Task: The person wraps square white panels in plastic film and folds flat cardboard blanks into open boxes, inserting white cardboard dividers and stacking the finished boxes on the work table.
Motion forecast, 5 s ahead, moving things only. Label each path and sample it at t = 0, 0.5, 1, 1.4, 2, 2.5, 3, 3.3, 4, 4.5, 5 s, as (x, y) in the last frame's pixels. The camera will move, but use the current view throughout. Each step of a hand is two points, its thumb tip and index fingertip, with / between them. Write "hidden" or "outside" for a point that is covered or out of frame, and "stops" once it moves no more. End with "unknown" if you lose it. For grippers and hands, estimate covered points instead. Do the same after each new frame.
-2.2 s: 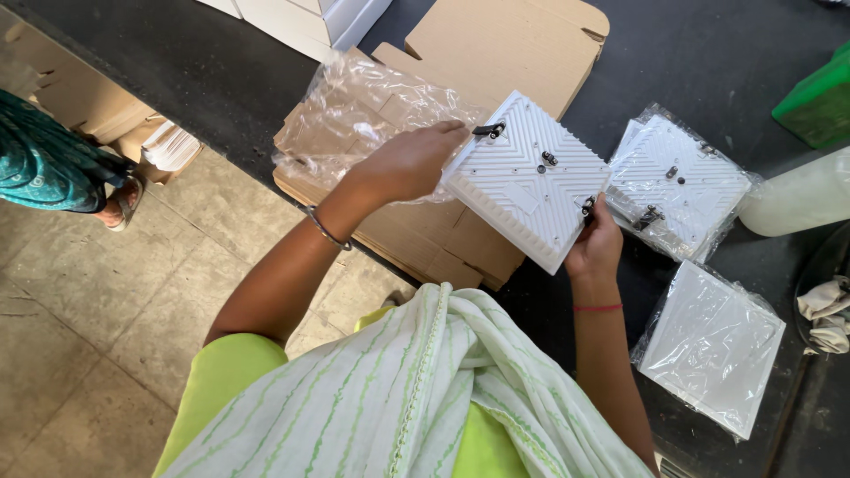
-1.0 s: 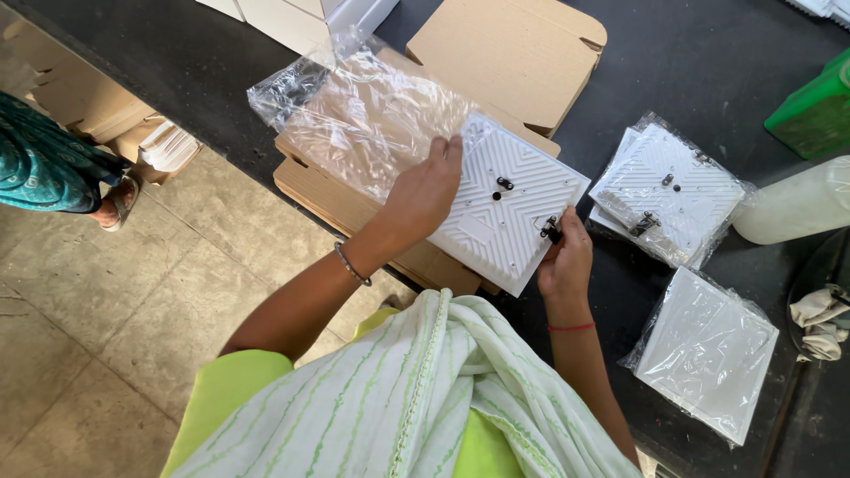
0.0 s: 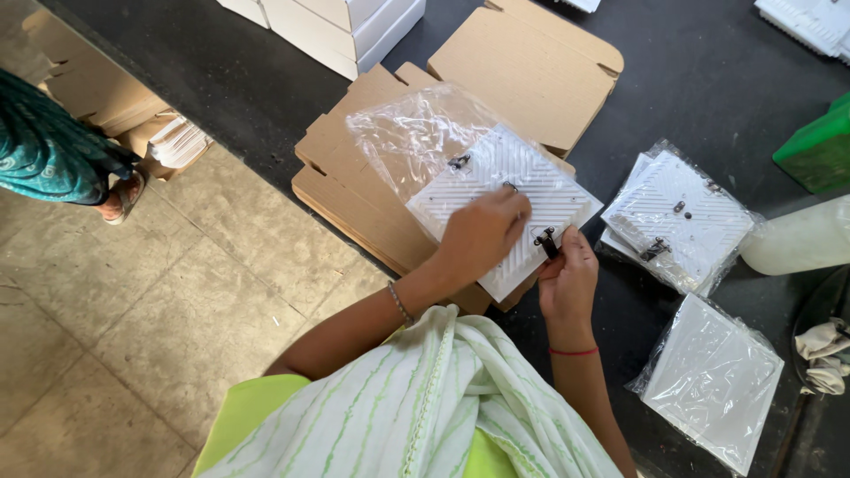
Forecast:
white square ribbed panel with black clips: (505, 206) (468, 181) (455, 172) (460, 152) (451, 184) (452, 197) (468, 213) (464, 213) (443, 187) (448, 201) (452, 203)
clear plastic bag: (432, 149) (472, 188) (468, 196) (475, 174) (465, 153) (461, 188) (470, 210) (469, 213) (448, 184) (452, 197) (455, 199)
left hand: (522, 212)/(518, 209) (517, 257)/(517, 249) (404, 223)/(434, 178) (445, 186)/(459, 155) (414, 133)/(410, 130) (427, 139)/(423, 121) (420, 176)/(440, 151) (442, 172)/(442, 162) (518, 244)/(464, 145) (453, 159)/(440, 140) (430, 157)/(429, 151)
right hand: (574, 229)/(556, 220) (521, 205)/(510, 199) (507, 198)/(501, 189) (528, 183)/(510, 167) (499, 141)/(484, 125) (451, 181)/(454, 151) (464, 172)/(445, 133) (463, 159)/(447, 136) (462, 139)/(453, 128) (460, 151)/(452, 146) (454, 161)/(449, 149)

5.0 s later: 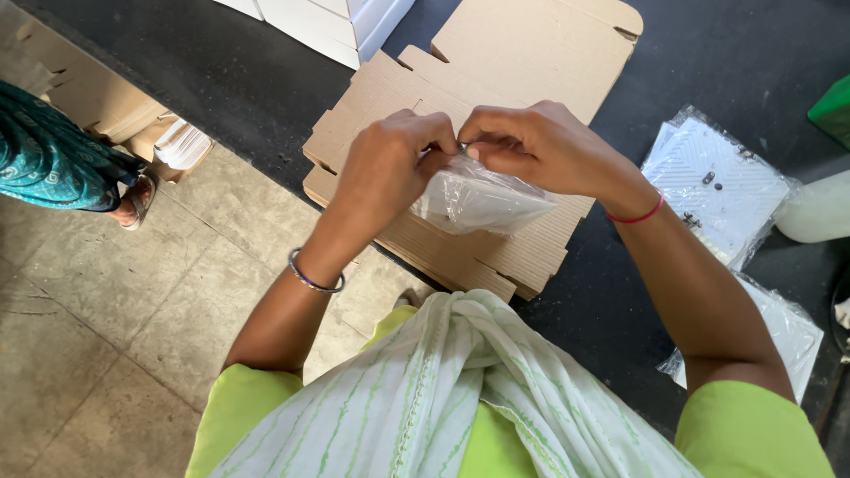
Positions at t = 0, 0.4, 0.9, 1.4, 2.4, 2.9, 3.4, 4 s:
white square ribbed panel with black clips: (471, 197) (468, 183) (575, 175) (806, 355) (746, 344) stops
clear plastic bag: (474, 193) (469, 180) (578, 176) (809, 355) (745, 343) stops
brown and white folding cardboard box: (454, 153) (454, 153) (454, 153) (454, 153) (460, 169) (471, 171) (475, 174) (472, 181)
left hand: (449, 154)/(448, 148) (461, 157)/(464, 137) (449, 156)/(440, 125) (487, 195)/(489, 182) (341, 191)/(316, 166) (334, 137)/(318, 116) (320, 126)/(310, 90) (364, 172)/(374, 150)
right hand: (475, 157)/(469, 144) (474, 170)/(473, 153) (626, 210)/(672, 176) (764, 374)/(806, 355) (559, 302)/(574, 270) (532, 262)/(565, 252) (554, 253)/(576, 245) (519, 261)/(549, 236)

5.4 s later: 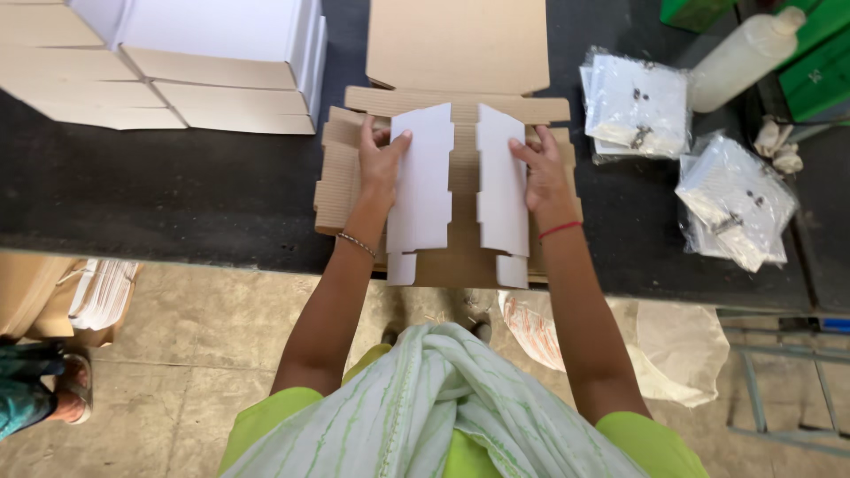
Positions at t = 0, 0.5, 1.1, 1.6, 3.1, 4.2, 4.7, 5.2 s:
brown and white folding cardboard box: (462, 179) (456, 192) (458, 188) (455, 190) (457, 171) (460, 179) (457, 172) (472, 160)
left hand: (411, 128)/(372, 106) (422, 156)/(408, 129) (430, 122)/(420, 122) (391, 80)/(407, 111) (415, 274)/(419, 243) (366, 74)/(404, 96) (380, 98)/(393, 99) (410, 121)/(394, 106)
right hand: (510, 135)/(534, 115) (491, 159)/(504, 137) (492, 122)/(497, 131) (549, 85)/(517, 123) (480, 279)/(465, 255) (481, 240)/(470, 234) (495, 228)/(484, 224) (474, 232)/(452, 226)

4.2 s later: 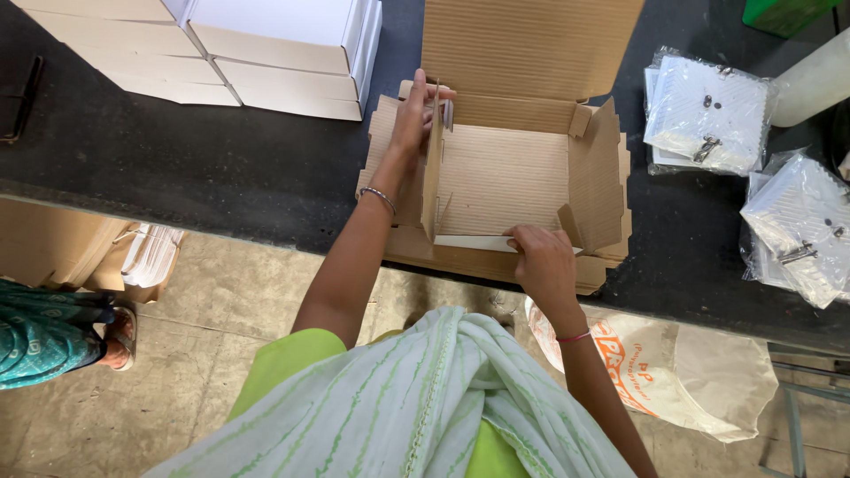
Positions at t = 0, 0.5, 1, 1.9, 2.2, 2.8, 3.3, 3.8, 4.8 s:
brown and white folding cardboard box: (505, 179) (502, 171) (519, 159) (527, 152) (531, 150) (532, 151) (479, 132) (512, 156) (494, 149)
left hand: (421, 63)/(456, 88) (432, 89)/(445, 90) (460, 115)/(444, 97) (452, 154)/(417, 147) (512, 217)/(507, 183) (482, 193)/(480, 184) (474, 173)/(477, 148) (534, 260)/(504, 212) (491, 214)/(483, 177)
right hand: (521, 244)/(510, 237) (537, 234)/(526, 228) (513, 235)/(491, 227) (513, 214)/(514, 198) (518, 214)/(525, 201) (506, 209)/(515, 207) (586, 160)/(583, 137) (601, 214)/(595, 191) (569, 178)/(539, 156)

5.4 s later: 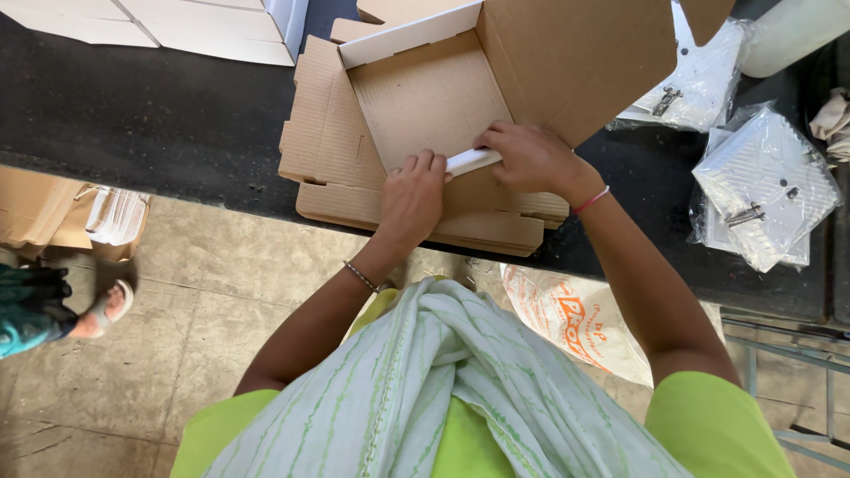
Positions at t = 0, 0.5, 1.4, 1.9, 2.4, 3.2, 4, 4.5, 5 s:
brown and white folding cardboard box: (428, 104) (434, 103) (425, 88) (416, 89) (418, 90) (406, 105) (425, 82) (424, 89) (424, 83)
plastic-wrapped white ribbed panel: (693, 77) (693, 77) (687, 62) (668, 52) (656, 58) (404, 54) (422, 88) (422, 88) hidden
left hand: (451, 175)/(442, 168) (451, 165)/(442, 166) (461, 177)/(449, 147) (457, 178)/(448, 147) (457, 178)/(449, 150) (377, 162)/(361, 128) unknown
right hand: (496, 164)/(480, 147) (473, 163)/(482, 149) (665, 116)/(665, 87) (658, 119)/(667, 79) (629, 100)/(641, 64) (450, 133)/(440, 78) outside outside (531, 59)/(515, 49)

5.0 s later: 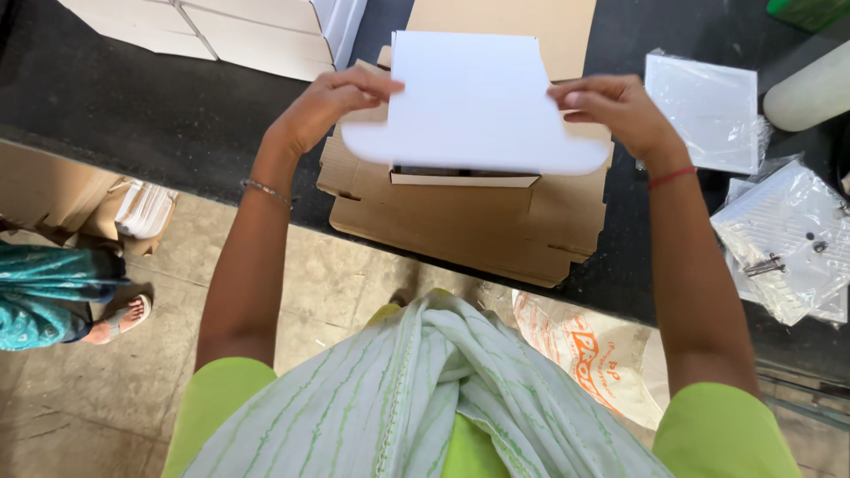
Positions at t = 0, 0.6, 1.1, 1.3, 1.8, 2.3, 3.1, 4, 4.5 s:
brown and white folding cardboard box: (466, 113) (465, 109) (469, 145) (467, 111) (474, 78) (473, 71) (471, 71) (473, 64) (472, 79)
left hand: (377, 97)/(396, 82) (413, 186)/(406, 123) (403, 195)/(373, 101) (397, 115)/(344, 14) (381, 28)/(361, 10) outside outside outside unknown
right hand: (571, 99)/(555, 88) (520, 188)/(533, 119) (555, 198)/(592, 100) (576, 118)/(616, 33) (604, 57)/(610, 25) outside outside (588, 50)/(590, 55) (550, 107)/(565, 115)

